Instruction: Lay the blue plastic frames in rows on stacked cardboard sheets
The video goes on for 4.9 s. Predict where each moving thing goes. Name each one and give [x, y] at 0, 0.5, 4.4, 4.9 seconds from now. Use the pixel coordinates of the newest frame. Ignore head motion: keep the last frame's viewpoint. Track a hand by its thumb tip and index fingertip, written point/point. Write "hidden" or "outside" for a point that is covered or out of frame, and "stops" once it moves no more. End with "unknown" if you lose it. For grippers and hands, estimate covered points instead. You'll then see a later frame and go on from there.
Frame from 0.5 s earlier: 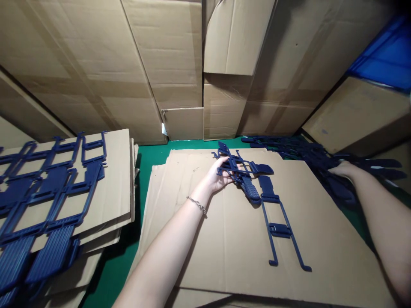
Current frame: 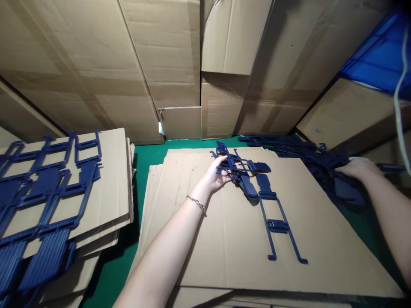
left hand: [227, 157]/[234, 160] [227, 157]/[234, 160] [227, 149]/[236, 162] [233, 156]/[234, 159]

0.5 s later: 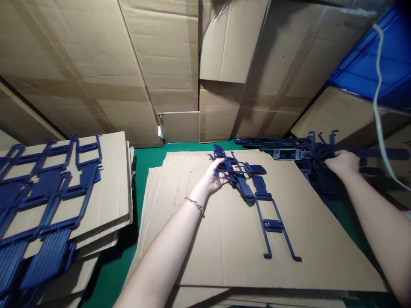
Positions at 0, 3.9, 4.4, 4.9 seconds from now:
bunch of blue plastic frames: [234, 172] [240, 174] [235, 179] [225, 177]
left hand: [224, 160]/[231, 162] [224, 152]/[233, 165] [230, 159]/[231, 162] [227, 170]/[225, 160]

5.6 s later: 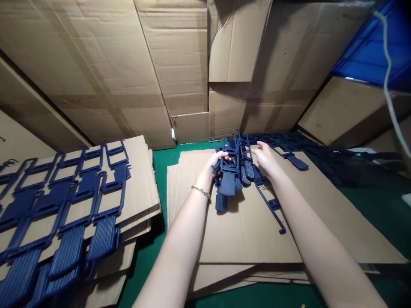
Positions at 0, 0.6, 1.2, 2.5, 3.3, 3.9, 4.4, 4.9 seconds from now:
bunch of blue plastic frames: [229, 171] [210, 152] [165, 160] [157, 157] [159, 160] stops
blue plastic frame: hidden hidden hidden [200, 170] [205, 173] [205, 173] [213, 174] [205, 174]
blue plastic frame: hidden [238, 162] [214, 165] [229, 174] [231, 168] [228, 175] [235, 178] [228, 177]
left hand: [230, 152]/[226, 157] [207, 127]/[205, 133] [173, 145]/[163, 118] [163, 147]/[152, 126] [161, 147]/[155, 128] stops
right hand: [255, 152]/[256, 142] [250, 176]/[256, 170] [208, 181]/[207, 171] [194, 198]/[196, 182] [232, 179]/[229, 178] [226, 186]/[230, 171] [209, 192]/[211, 176] [200, 191]/[204, 176]

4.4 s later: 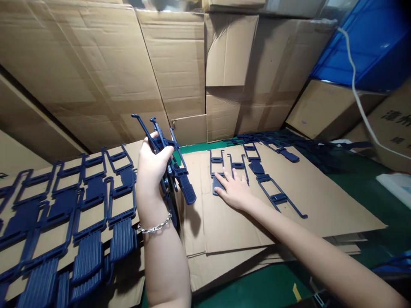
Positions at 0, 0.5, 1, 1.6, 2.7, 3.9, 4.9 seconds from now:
bunch of blue plastic frames: [170, 163] [170, 160] [158, 162] [160, 159] [171, 156] stops
blue plastic frame: [218, 171] [211, 171] [213, 174] [211, 175] [211, 182] stops
blue plastic frame: [239, 173] [233, 172] [235, 180] [232, 175] [224, 174] [229, 179] [229, 179]
blue plastic frame: [254, 158] [254, 158] [254, 158] [254, 158] [254, 158] [259, 154] [249, 175]
blue plastic frame: [274, 192] [274, 192] [274, 192] [274, 192] [274, 192] [274, 192] [282, 188]
left hand: [171, 149]/[164, 134] [172, 148]/[164, 133] [161, 150]/[148, 133] [163, 150]/[152, 134] [176, 150]/[158, 128] [177, 149]/[163, 132] [178, 149]/[166, 130]
right hand: [216, 188]/[215, 174] [208, 188]/[208, 174] [206, 273]/[197, 224] [208, 201]/[205, 182] [216, 178]/[216, 167] [264, 162]/[272, 159] [271, 176]/[275, 174]

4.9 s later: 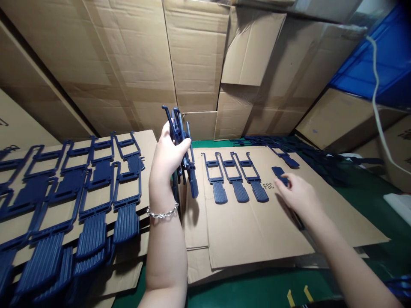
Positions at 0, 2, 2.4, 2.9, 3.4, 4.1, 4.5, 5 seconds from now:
bunch of blue plastic frames: [182, 147] [188, 145] [188, 146] [198, 152] [219, 163] [238, 165] [231, 157] [213, 151]
blue plastic frame: [288, 192] [273, 178] stops
blue plastic frame: [284, 156] [282, 156] [288, 170] [288, 178] stops
blue plastic frame: hidden hidden hidden hidden hidden [268, 164] [316, 176] [297, 166]
left hand: [188, 142]/[177, 121] [195, 142]/[182, 116] [195, 142]/[184, 116] [206, 141]/[195, 115] [230, 155]/[226, 126] [255, 153]/[252, 134] [244, 150]/[246, 133] [223, 138]/[222, 121]
right hand: [276, 180]/[280, 178] [286, 162]/[288, 158] [297, 185]/[299, 183] [295, 196]/[296, 188] [255, 188]/[244, 181] [260, 170]/[254, 181] [320, 166]/[317, 157] [304, 170]/[302, 165]

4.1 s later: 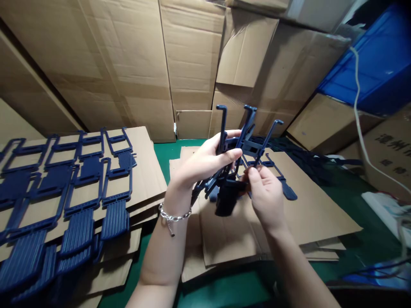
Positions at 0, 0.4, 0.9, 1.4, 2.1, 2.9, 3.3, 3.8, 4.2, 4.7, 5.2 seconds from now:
bunch of blue plastic frames: [228, 163] [222, 154] [205, 149] [217, 154] [218, 167] [212, 171] [181, 153] [186, 154] [209, 156] [243, 201] [257, 191]
blue plastic frame: [256, 161] [302, 175] [286, 166] [291, 172] stops
blue plastic frame: hidden hidden hidden hidden [239, 176] [236, 177] [235, 217] [229, 224] [226, 229] [237, 240] [237, 240]
left hand: [244, 151]/[242, 134] [234, 148]/[236, 132] [215, 136]/[214, 120] [227, 137]/[225, 120] [241, 152]/[231, 151] [209, 120]/[228, 149] [178, 123]/[181, 124] [190, 127]/[190, 129] [215, 135]/[219, 137] [251, 206]/[234, 221] [240, 197]/[248, 215]
right hand: [249, 168]/[243, 179] [305, 165]/[303, 157] [292, 170]/[290, 166] [258, 166]/[251, 164] [238, 212]/[234, 204] [233, 217]/[228, 212] [239, 246]/[233, 240] unknown

